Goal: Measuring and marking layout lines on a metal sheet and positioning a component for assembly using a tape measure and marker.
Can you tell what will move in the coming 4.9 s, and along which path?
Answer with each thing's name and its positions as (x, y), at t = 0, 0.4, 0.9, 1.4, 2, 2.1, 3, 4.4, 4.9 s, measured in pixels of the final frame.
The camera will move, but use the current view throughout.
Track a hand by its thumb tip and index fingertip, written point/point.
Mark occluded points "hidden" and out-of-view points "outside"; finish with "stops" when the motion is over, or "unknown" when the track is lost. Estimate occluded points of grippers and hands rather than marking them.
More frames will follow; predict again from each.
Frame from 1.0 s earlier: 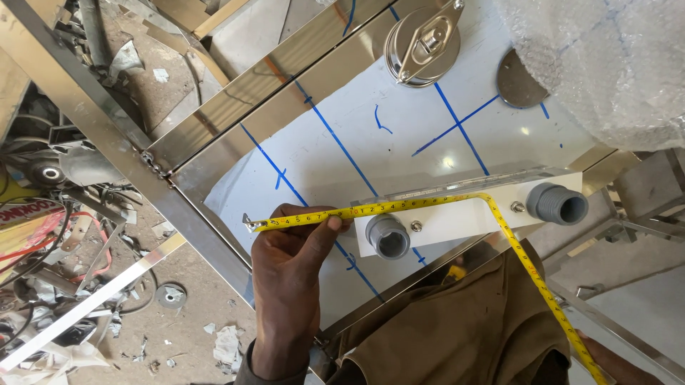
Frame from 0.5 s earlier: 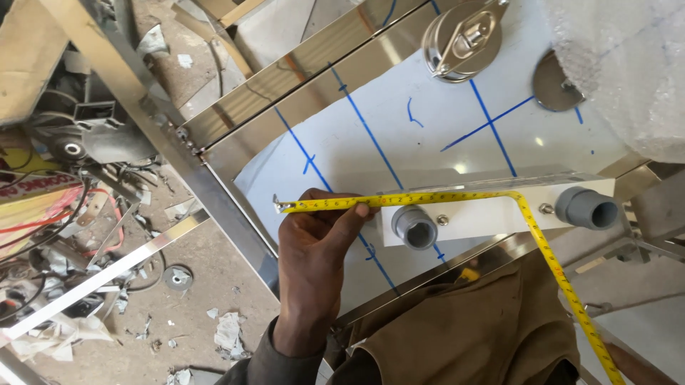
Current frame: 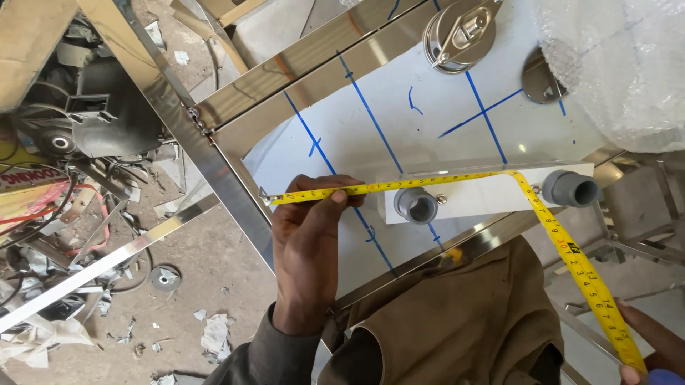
yellow tape measure with blue case: (512, 173) (514, 176) (530, 189) (514, 177) (518, 179) (519, 180) (530, 176) stops
left hand: (346, 195)/(352, 194) (355, 197)/(364, 191) (369, 210)/(381, 202) (371, 190)/(372, 183) (371, 189)/(375, 181) (366, 189)/(372, 180) (354, 188)/(371, 191) stops
right hand: (647, 366)/(643, 290) (602, 372)/(601, 310) (592, 380)/(600, 321) (577, 360)/(571, 303) (583, 367)/(588, 306) (579, 365)/(588, 305) (579, 355)/(584, 304) (572, 357)/(575, 304) (570, 356)/(573, 300)

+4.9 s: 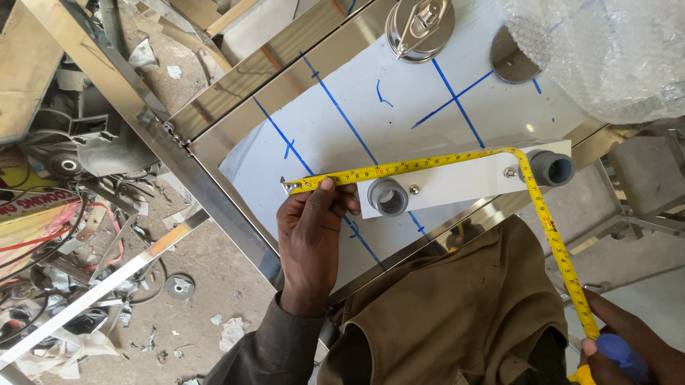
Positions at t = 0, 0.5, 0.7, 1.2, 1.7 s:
yellow tape measure with blue case: (515, 152) (516, 152) (519, 165) (446, 247) (473, 279)
left hand: (325, 184)/(343, 184) (314, 183)/(329, 187) (300, 169)/(317, 175) (288, 148)/(312, 153) (386, 200)/(395, 218)
right hand: (572, 335)/(574, 278) (578, 335)/(569, 286) (586, 340)/(576, 297) (562, 365)/(540, 315) (560, 384)/(538, 329)

